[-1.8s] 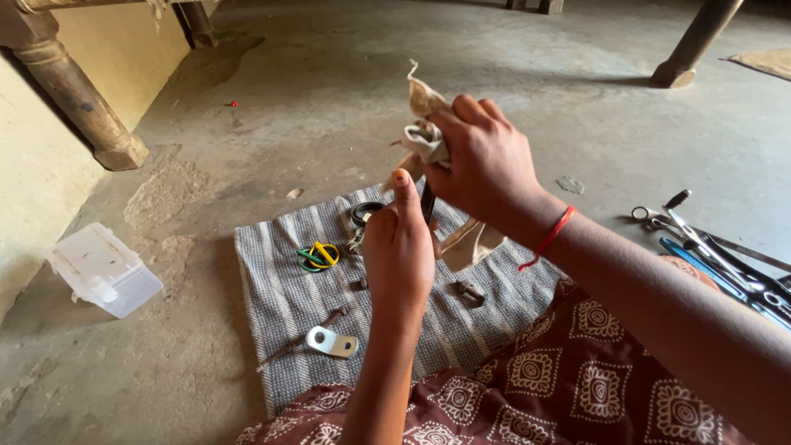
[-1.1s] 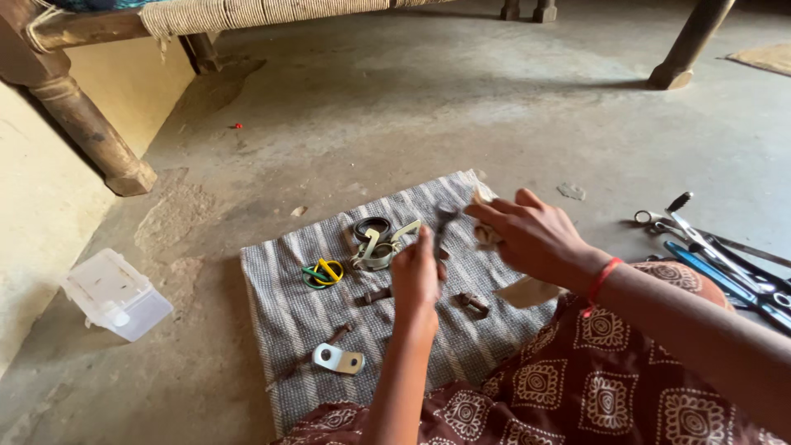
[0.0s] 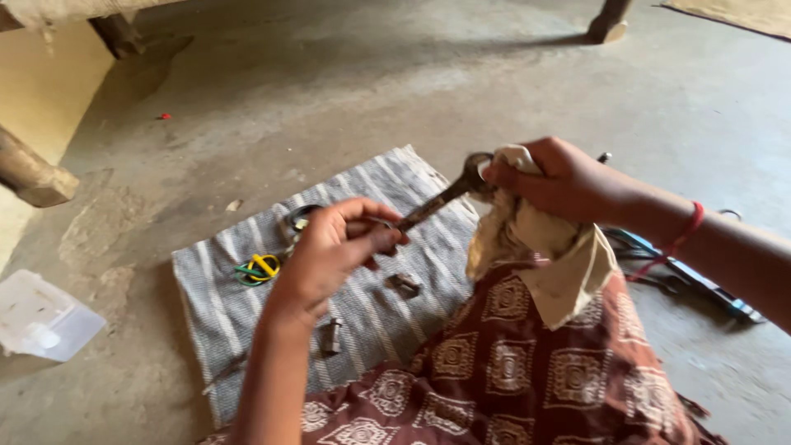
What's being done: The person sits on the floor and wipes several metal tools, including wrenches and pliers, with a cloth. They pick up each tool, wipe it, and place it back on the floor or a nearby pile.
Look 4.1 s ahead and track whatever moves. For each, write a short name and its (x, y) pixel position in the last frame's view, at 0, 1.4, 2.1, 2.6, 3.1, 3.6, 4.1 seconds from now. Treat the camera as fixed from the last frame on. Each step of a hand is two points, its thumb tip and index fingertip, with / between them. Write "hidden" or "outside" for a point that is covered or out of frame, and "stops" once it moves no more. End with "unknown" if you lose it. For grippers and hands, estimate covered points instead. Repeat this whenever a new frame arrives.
beige wiping cloth: (539, 241) (717, 267) (719, 288) (714, 293) (710, 297) (715, 290) (623, 190)
dark steel wrench: (433, 205) (653, 203) (637, 237) (638, 232) (635, 236) (632, 238) hidden
left hand: (396, 233)/(397, 224) (619, 175)/(609, 194) (605, 242)/(603, 239) (620, 254)/(616, 214) (620, 250)/(610, 214) (613, 223)/(594, 205) (522, 199)/(488, 177)
right hand: (489, 177)/(490, 190) (704, 204)/(698, 212) (639, 259)/(653, 248) (639, 263)/(656, 227) (636, 265)/(653, 230) (641, 269)/(651, 238) (594, 138)/(607, 135)

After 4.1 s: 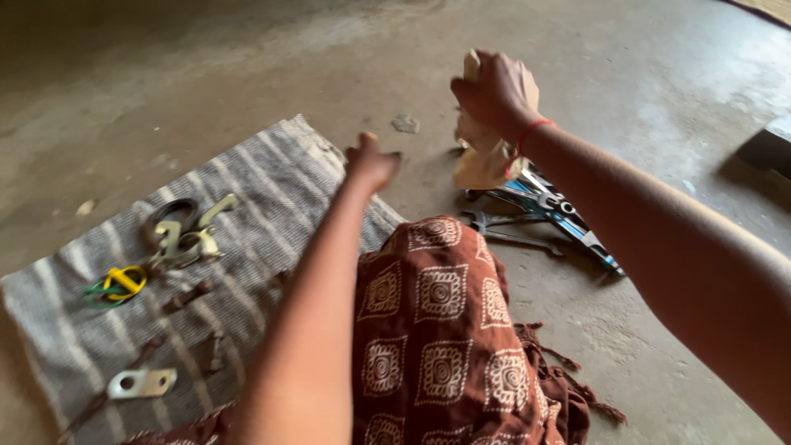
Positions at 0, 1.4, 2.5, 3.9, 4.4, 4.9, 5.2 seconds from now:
beige wiping cloth: (489, 142) (253, 253) (271, 257) (221, 208) (111, 241) (160, 233) (173, 237)
brass-coloured metal clamp bracket: (189, 241) (189, 241) (168, 214) (141, 241) (146, 251) (152, 260) (153, 255)
left hand: (400, 157)/(366, 133) (126, 240)/(134, 227) (145, 207)/(147, 228) (87, 233)/(107, 239) (97, 229)/(151, 233) (102, 232)/(156, 265) (93, 233)/(150, 267)
right hand: (456, 86)/(471, 80) (259, 277)/(232, 242) (289, 282)/(273, 244) (225, 213)/(231, 186) (144, 270)/(78, 215) (170, 265)/(151, 208) (177, 267)/(160, 209)

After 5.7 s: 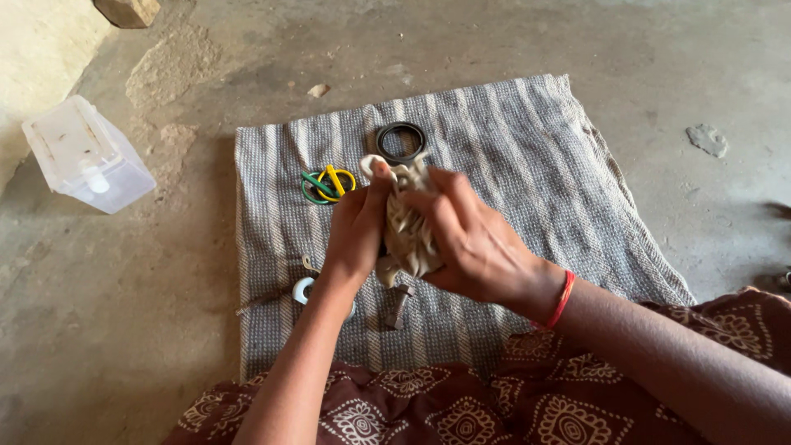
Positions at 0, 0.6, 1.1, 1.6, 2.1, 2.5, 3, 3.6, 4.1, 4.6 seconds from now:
beige wiping cloth: (408, 222) (427, 212) (409, 221) (420, 209) (438, 200) (435, 226) (434, 243) (434, 275) (439, 269) (439, 271)
brass-coloured metal clamp bracket: (407, 217) (405, 220) (400, 237) (394, 253) (399, 225) (389, 226) hidden hidden (396, 212) (395, 210)
left hand: (377, 171)/(399, 223) (388, 176)/(392, 241) (376, 177)/(403, 222) (374, 180)/(404, 220) (369, 176)/(389, 237) (370, 170)/(386, 227) (357, 165)/(382, 223) (362, 162)/(398, 199) (362, 167)/(388, 226) (357, 166)/(394, 222)
right hand: (408, 255)/(417, 187) (436, 232)/(434, 179) (413, 252)/(399, 193) (432, 217)/(428, 177) (448, 207)/(447, 175) (426, 204)/(441, 195) (451, 176)/(434, 139) (413, 247)/(386, 192) (428, 218)/(413, 180) (427, 216)/(419, 181)

